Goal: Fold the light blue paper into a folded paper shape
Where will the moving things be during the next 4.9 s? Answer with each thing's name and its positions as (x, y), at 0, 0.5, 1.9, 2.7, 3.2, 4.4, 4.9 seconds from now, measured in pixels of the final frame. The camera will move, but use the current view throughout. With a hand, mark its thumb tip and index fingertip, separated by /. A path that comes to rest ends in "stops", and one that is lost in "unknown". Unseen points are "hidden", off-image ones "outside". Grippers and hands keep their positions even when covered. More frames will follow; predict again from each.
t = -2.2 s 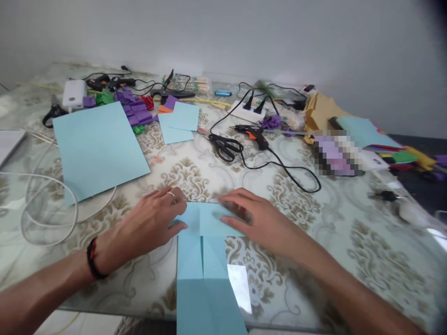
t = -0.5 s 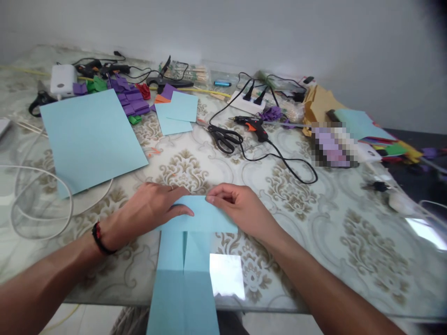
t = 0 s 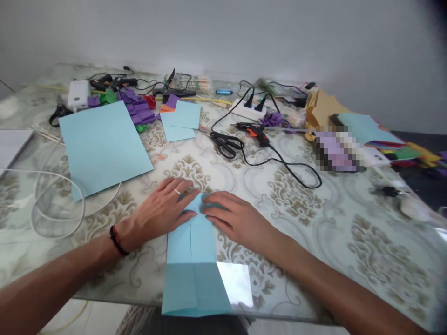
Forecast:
folded light blue paper: (191, 246) (194, 246) (194, 241) (192, 243) (191, 246) (181, 238) (186, 228)
left hand: (195, 211)/(199, 193) (186, 251)/(207, 222) (185, 247)/(207, 220) (188, 257)/(206, 222) (157, 229)/(169, 209) (181, 199)/(183, 206) (175, 189)/(173, 197)
right hand: (210, 216)/(201, 216) (224, 222)/(207, 212) (220, 217)/(214, 198) (206, 214)/(196, 205) (204, 212)/(192, 202) (197, 204)/(195, 206) (202, 189)/(201, 188)

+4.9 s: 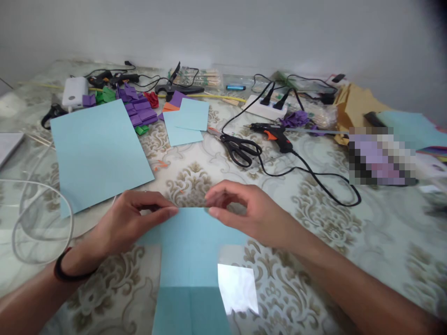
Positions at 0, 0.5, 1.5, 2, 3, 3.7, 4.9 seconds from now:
folded light blue paper: (190, 265) (192, 289) (194, 282) (185, 285) (195, 200) (214, 247) (198, 266)
left hand: (177, 209)/(175, 218) (181, 238)/(188, 244) (178, 221)/(180, 230) (170, 222)/(174, 230) (158, 194)/(152, 192) (179, 229)/(177, 207) (170, 227)/(177, 226)
right hand: (212, 210)/(210, 209) (200, 239)/(197, 244) (184, 219)/(184, 224) (183, 227)/(183, 230) (223, 180)/(220, 168) (193, 228)/(190, 203) (205, 246)/(187, 233)

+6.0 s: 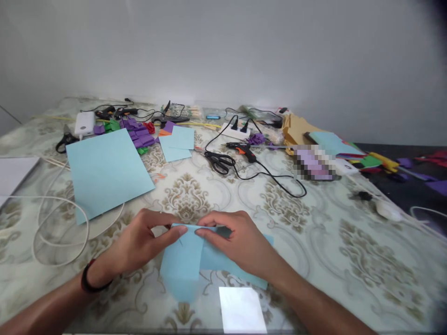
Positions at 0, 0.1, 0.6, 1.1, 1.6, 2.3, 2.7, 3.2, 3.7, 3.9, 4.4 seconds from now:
folded light blue paper: (204, 255) (206, 256) (204, 269) (205, 274) (202, 257) (207, 259) (204, 208) (200, 204) (206, 213) (210, 212) (216, 207)
left hand: (185, 227)/(187, 238) (185, 228)/(185, 239) (186, 230)/(175, 251) (188, 235)/(172, 255) (183, 227)/(173, 241) (178, 227)/(167, 241) (175, 206)/(166, 213) (170, 200)/(168, 201) (174, 219)/(180, 219) (176, 227)/(185, 228) (188, 249)/(187, 234)
right hand: (197, 230)/(197, 234) (197, 232)/(197, 236) (189, 235)/(192, 246) (194, 243)/(196, 242) (196, 235)/(195, 233) (198, 231)/(195, 232) (186, 272)/(173, 236) (183, 255)/(171, 231) (190, 255)/(193, 255) (189, 249)/(185, 235) (191, 243)/(189, 224)

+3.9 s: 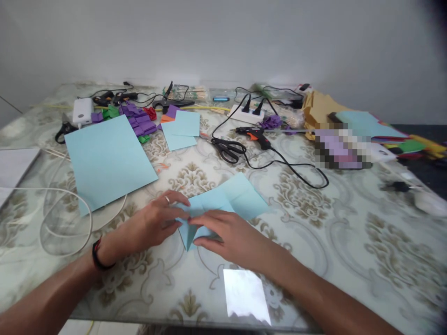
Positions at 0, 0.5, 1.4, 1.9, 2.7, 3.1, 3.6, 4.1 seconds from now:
left hand: (179, 220)/(190, 221) (192, 243)/(192, 228) (194, 236)/(207, 221) (194, 236)/(212, 225) (201, 237)/(211, 218) (204, 240)/(212, 218) (202, 239)/(211, 222) (201, 240)/(216, 214)
right hand: (194, 243)/(189, 229) (196, 236)/(194, 217) (218, 249)/(210, 238) (219, 259)/(209, 245) (232, 245)/(225, 242) (243, 221)/(244, 232) (242, 199)/(239, 181) (246, 200)/(250, 200)

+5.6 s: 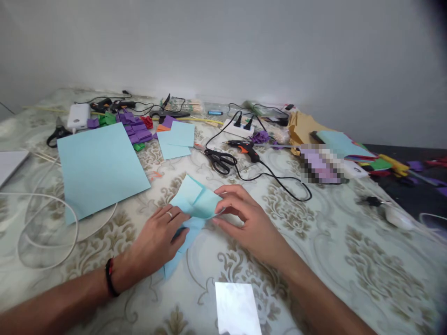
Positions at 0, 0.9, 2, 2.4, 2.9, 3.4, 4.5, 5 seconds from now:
left hand: (185, 226)/(190, 223) (180, 223)/(194, 223) (184, 224)/(191, 223) (185, 231)/(195, 226) (185, 233)/(186, 238) (185, 234)/(187, 238) (183, 229)/(193, 222) (184, 229)/(195, 220)
right hand: (216, 217)/(217, 217) (202, 228)/(193, 216) (199, 231)/(187, 221) (201, 232)/(192, 223) (199, 238)/(189, 230) (200, 238)/(190, 229) (210, 229)/(197, 216) (213, 225)/(201, 214)

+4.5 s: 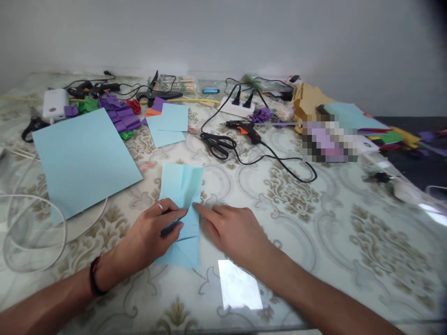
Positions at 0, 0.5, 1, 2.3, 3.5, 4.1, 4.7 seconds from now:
folded light blue paper: (183, 212) (183, 210) (184, 210) (193, 226) (192, 224) (185, 217) (182, 212)
left hand: (179, 221)/(189, 214) (180, 221)/(191, 211) (179, 222)/(193, 211) (166, 203)/(163, 191) (177, 213)/(175, 223) (175, 214)/(177, 193) (172, 208)/(164, 189)
right hand: (208, 219)/(194, 206) (211, 214)/(197, 204) (222, 195)/(214, 189) (191, 221)/(192, 201) (188, 226)/(187, 227) (187, 234)/(178, 227) (202, 202)/(226, 179)

